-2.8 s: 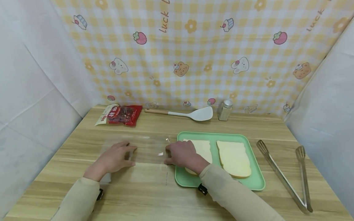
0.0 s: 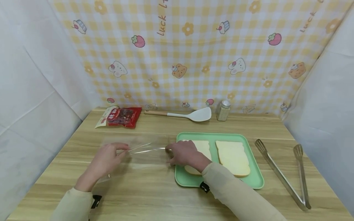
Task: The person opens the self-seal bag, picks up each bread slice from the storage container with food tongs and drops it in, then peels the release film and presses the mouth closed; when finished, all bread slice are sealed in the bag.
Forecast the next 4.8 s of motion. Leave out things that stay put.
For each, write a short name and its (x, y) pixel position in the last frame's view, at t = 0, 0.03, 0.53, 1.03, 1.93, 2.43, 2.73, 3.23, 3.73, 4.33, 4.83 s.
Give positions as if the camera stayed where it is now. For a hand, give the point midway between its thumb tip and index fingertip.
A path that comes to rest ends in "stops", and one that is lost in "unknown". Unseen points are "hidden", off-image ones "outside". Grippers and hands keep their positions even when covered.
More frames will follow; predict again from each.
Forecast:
metal food tongs: (290, 174) (290, 174) (290, 174) (290, 174) (287, 162) (231, 170) (217, 179) (215, 181) (218, 177) (216, 175) (218, 172)
right hand: (165, 158) (165, 156) (213, 138) unknown

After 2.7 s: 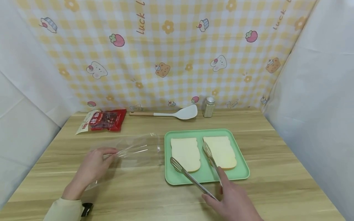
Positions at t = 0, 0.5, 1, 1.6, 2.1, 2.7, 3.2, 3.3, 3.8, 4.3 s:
metal food tongs: (205, 175) (203, 176) (206, 172) (204, 171) stops
right hand: (208, 182) (206, 182) (211, 178) (207, 175) (212, 174) (207, 174) (207, 177) stops

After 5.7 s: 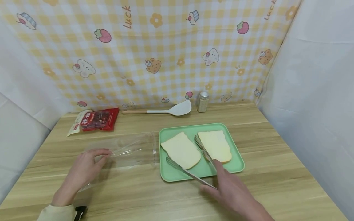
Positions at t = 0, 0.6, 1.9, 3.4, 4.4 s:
metal food tongs: (199, 166) (200, 167) (200, 167) (201, 162) (194, 159)
white bread slice: (181, 150) (181, 150) (180, 151) (175, 147) (162, 153)
right hand: (204, 175) (205, 174) (206, 175) (209, 173) (201, 165)

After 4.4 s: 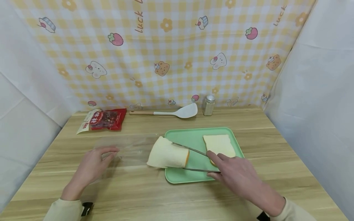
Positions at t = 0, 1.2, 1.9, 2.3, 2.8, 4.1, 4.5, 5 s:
metal food tongs: (199, 161) (195, 157) (194, 153) (194, 152) (190, 151) (179, 154) (176, 155) (170, 155)
white bread slice: (168, 154) (163, 157) (163, 154) (164, 154) (159, 154) (146, 156) (143, 157) (138, 157)
right hand: (207, 168) (201, 161) (202, 158) (204, 157) (199, 156) (186, 156) (183, 158) (177, 159)

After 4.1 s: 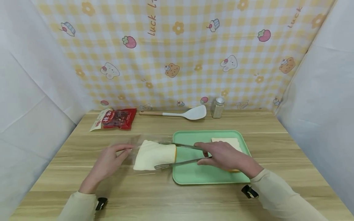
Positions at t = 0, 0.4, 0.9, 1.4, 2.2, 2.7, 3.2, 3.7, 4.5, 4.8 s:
metal food tongs: (187, 155) (184, 155) (178, 156) (180, 156) (168, 157) (165, 159) (164, 158) (161, 158) stops
white bread slice: (155, 155) (152, 156) (147, 156) (150, 156) (139, 157) (136, 160) (135, 160) stops
right hand: (194, 157) (191, 159) (185, 159) (186, 159) (174, 159) (171, 159) (171, 161) (168, 160) stops

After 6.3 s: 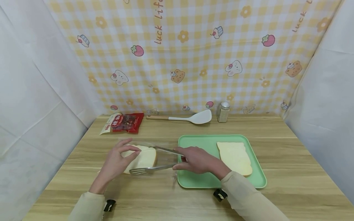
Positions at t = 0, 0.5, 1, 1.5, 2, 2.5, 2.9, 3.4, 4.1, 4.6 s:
metal food tongs: (163, 158) (162, 158) (162, 157) (162, 158) (163, 159) (166, 158) (174, 159) (189, 161) (226, 154) (253, 169)
right hand: (171, 161) (169, 161) (169, 161) (168, 160) (168, 161) (170, 159) (179, 161) (195, 163) (233, 161) (260, 177)

